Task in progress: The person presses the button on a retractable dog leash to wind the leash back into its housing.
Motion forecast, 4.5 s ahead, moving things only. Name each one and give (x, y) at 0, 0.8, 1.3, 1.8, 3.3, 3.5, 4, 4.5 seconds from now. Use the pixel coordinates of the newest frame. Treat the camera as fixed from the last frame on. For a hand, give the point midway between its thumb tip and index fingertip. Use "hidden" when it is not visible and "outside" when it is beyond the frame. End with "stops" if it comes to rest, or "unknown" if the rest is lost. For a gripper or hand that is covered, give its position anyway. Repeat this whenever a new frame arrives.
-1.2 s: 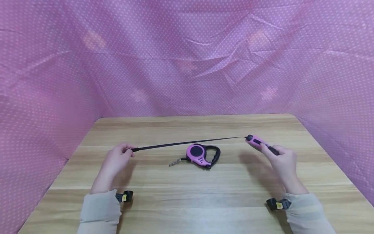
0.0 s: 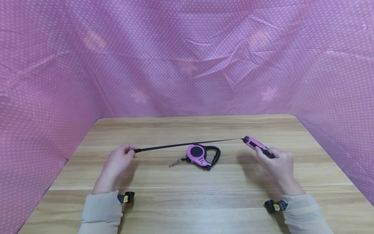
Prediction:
left hand: (133, 150) (135, 151) (136, 151) (138, 150) (142, 150) (143, 149) stops

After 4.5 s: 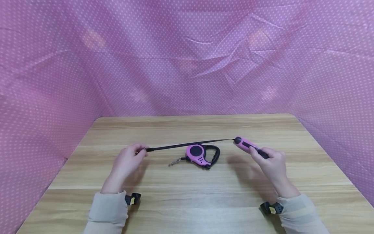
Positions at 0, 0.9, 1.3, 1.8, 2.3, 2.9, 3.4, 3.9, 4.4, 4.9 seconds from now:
pink and black retractable dog leash: (250, 147) (246, 148) (245, 149) (244, 150) (242, 151) (242, 150) (240, 152) (239, 153) (238, 153) (237, 155)
left hand: (145, 149) (147, 149) (147, 150) (149, 150) (149, 150) (150, 151) (151, 150) (153, 151) (155, 152) (157, 153)
right hand: (252, 156) (248, 156) (247, 157) (246, 159) (246, 160) (245, 160) (245, 162) (243, 163) (242, 163) (240, 165)

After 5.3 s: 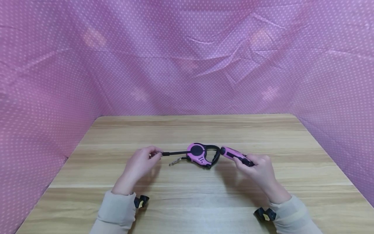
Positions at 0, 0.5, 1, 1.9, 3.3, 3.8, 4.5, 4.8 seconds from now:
pink and black retractable dog leash: (236, 156) (236, 157) (233, 158) (231, 160) (229, 162) (228, 162) stops
left hand: (159, 152) (161, 153) (165, 154) (172, 157) (175, 158) (176, 158) stops
right hand: (239, 166) (238, 167) (236, 168) (233, 170) (232, 172) (232, 173) stops

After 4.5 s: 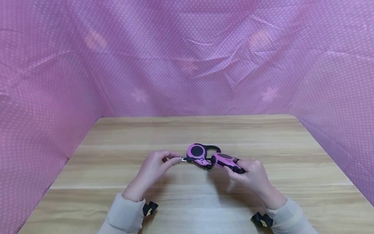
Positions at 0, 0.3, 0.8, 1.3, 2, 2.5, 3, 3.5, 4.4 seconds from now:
pink and black retractable dog leash: (227, 162) (225, 162) (222, 164) (219, 168) (214, 170) (212, 173) (210, 177) stops
left hand: (178, 159) (178, 159) (180, 160) (184, 163) (182, 164) (180, 167) (178, 173) (176, 172) (175, 177)
right hand: (232, 173) (229, 174) (225, 175) (222, 179) (217, 182) (214, 183) (213, 187) (212, 189) (215, 192)

